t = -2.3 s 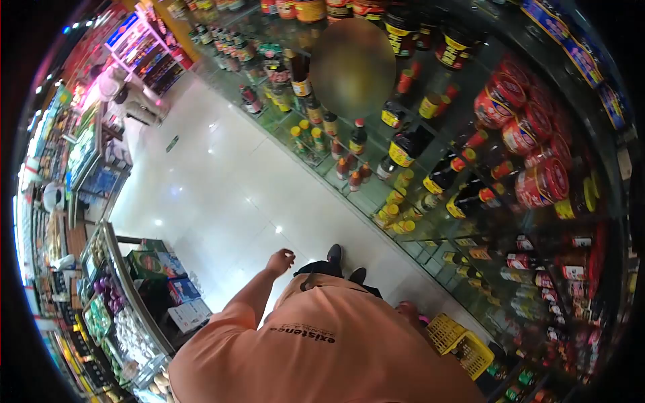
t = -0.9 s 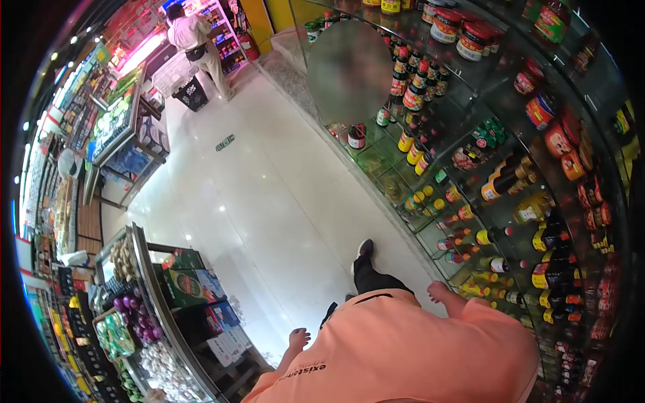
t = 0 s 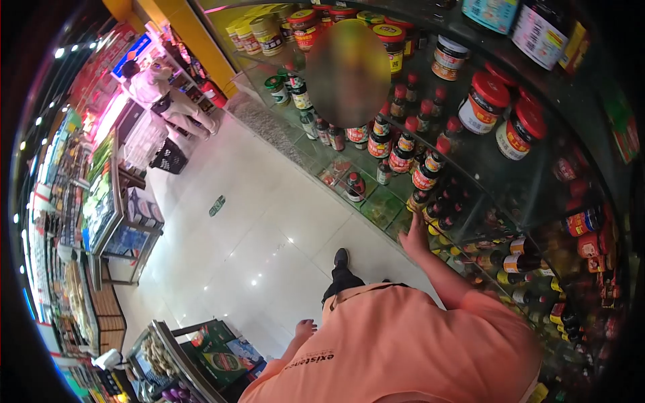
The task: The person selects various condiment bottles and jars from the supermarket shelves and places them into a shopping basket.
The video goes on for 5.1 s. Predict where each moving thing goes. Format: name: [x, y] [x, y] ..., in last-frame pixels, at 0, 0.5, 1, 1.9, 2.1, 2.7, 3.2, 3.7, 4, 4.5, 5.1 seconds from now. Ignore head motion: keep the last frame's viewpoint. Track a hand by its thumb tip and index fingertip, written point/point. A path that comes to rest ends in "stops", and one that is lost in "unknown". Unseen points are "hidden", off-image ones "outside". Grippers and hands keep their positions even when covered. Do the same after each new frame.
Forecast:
dark sauce bottle with yellow label: [417, 200] [414, 202] [403, 216] [435, 369] [441, 381] [469, 395] outside outside outside outside outside
left hand: [312, 319]/[312, 319] [269, 253]/[271, 254] [273, 250]/[275, 246] [400, 290]/[400, 290] [451, 354]/[454, 347] [495, 385]/[492, 384] outside outside [518, 383]/[514, 381] [526, 373]/[523, 371] [516, 378]/[512, 375]
right hand: [402, 231]/[413, 208] [414, 188]/[427, 182] [399, 214]/[407, 209] outside outside outside outside outside unknown

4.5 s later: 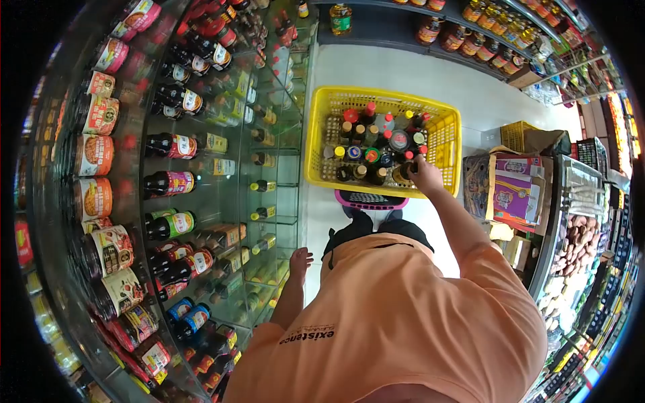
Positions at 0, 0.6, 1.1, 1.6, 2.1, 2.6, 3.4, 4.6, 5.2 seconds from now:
left hand: [306, 250]/[307, 250] [319, 284]/[320, 284] [380, 317]/[381, 315] [401, 343]/[402, 339] [435, 357]/[435, 353] [425, 365]/[426, 361] [383, 397]/[384, 394] outside outside
right hand: [409, 170]/[417, 163] [399, 174]/[403, 168] [408, 198]/[403, 190] [417, 236]/[416, 233] [355, 344]/[354, 341] [348, 350]/[346, 346] outside outside outside

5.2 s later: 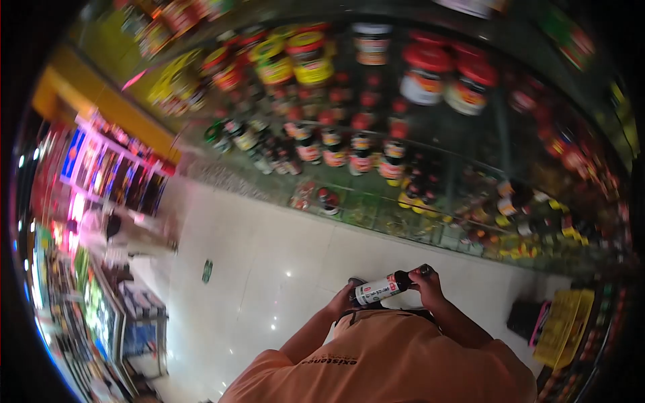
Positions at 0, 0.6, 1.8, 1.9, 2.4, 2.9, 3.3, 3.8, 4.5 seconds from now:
dark sauce bottle with white label: [381, 289] [495, 336] [571, 325] [573, 329] [583, 355] [568, 348] [562, 347] stops
left hand: [351, 283]/[361, 287] [488, 322]/[482, 328] [572, 310]/[570, 310] [572, 313]/[571, 312] [541, 298]/[536, 298] [549, 321]/[544, 318] [543, 329]/[539, 326] [541, 322]/[537, 319] [544, 313]/[540, 312]
right hand: [413, 274]/[415, 273] [523, 344]/[517, 343] [580, 339]/[577, 339] [583, 343]/[581, 343] [584, 355]/[583, 358] [569, 350]/[569, 350] [563, 349]/[563, 348] [570, 353]/[571, 353] [514, 393]/[511, 393]

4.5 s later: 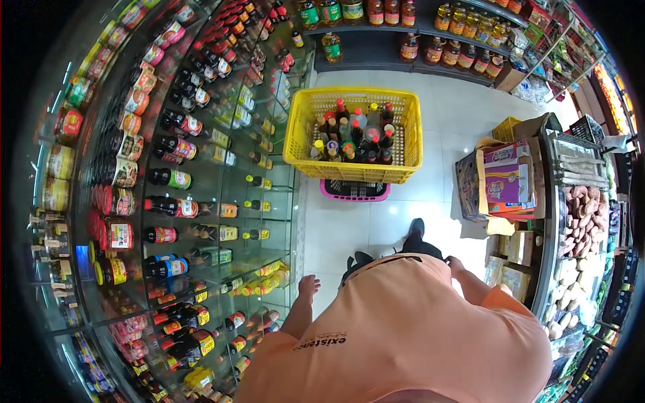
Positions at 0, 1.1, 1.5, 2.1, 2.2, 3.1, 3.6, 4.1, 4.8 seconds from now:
amber cooking wine bottle with red label and cap: [387, 115] [387, 115] [385, 117] [386, 118] [385, 113] [381, 14] [350, 5] [315, 11] [283, 14]
left hand: [314, 275]/[315, 276] [412, 125]/[403, 123] [399, 104]/[385, 101] [395, 99]/[387, 101] [397, 92]/[389, 95] outside outside outside [352, 50]/[351, 55]
right hand: [444, 266]/[444, 263] [508, 218]/[506, 218] [514, 161]/[512, 161] [496, 108]/[494, 108] [491, 97]/[489, 97] outside outside outside [281, 4]/[278, 4]

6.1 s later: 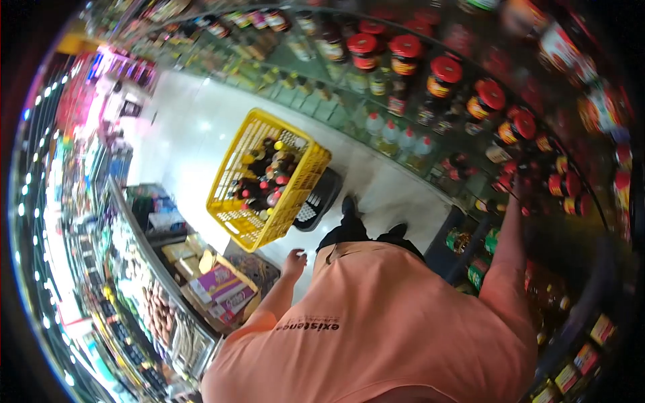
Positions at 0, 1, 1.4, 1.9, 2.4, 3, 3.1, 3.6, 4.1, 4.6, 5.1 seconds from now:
dark bottle with red label and long red neck seal: hidden [267, 173] [235, 161] [299, 161] [346, 169] [435, 230] [445, 229] [463, 203] [470, 196] [473, 183] hidden
left hand: [304, 254]/[303, 250] [267, 178]/[265, 174] [220, 155]/[217, 153] [253, 131]/[271, 116] [354, 215]/[360, 185] [413, 236]/[422, 210] [407, 231]/[412, 210] [330, 204]/[327, 197] [324, 195]/[323, 190] [338, 190]/[336, 185] [331, 208]/[328, 204]
right hand: [518, 172]/[523, 172] [385, 221]/[388, 220] [262, 176]/[265, 152] [284, 194]/[298, 157] [356, 194]/[369, 172] [449, 243]/[454, 237] [451, 236]/[458, 233] [464, 205]/[468, 208] [473, 193]/[475, 197] [479, 178]/[483, 179] [433, 215]/[436, 215]

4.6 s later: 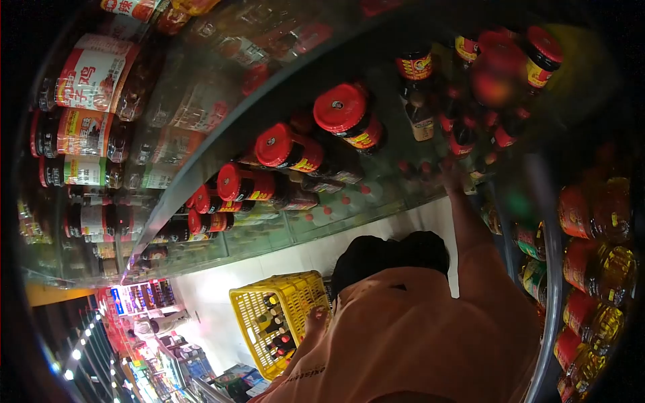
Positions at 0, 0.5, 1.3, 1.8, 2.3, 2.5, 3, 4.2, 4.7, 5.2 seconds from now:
dark bottle with red label and long red neck seal: [444, 168] hidden hidden hidden hidden hidden [431, 186] stops
clear bottle with red cap: hidden hidden hidden [254, 348] [218, 359] [205, 364] [273, 383] [381, 191] [379, 207] [379, 207]
left hand: [328, 312]/[324, 308] [332, 332]/[330, 329] [278, 349]/[276, 348] [300, 345]/[295, 335] [263, 358]/[260, 354] [247, 364]/[243, 359] [348, 342]/[345, 329] [317, 330]/[312, 325] [318, 334]/[315, 329] [326, 344]/[327, 341]
right hand: [440, 163]/[445, 157] [437, 243]/[440, 238] [441, 301]/[444, 302] [389, 323]/[396, 318] [338, 334]/[343, 327] [278, 361]/[273, 347] [356, 344]/[357, 335] [390, 186]/[394, 184] [393, 208]/[398, 206] [449, 297]/[453, 293]

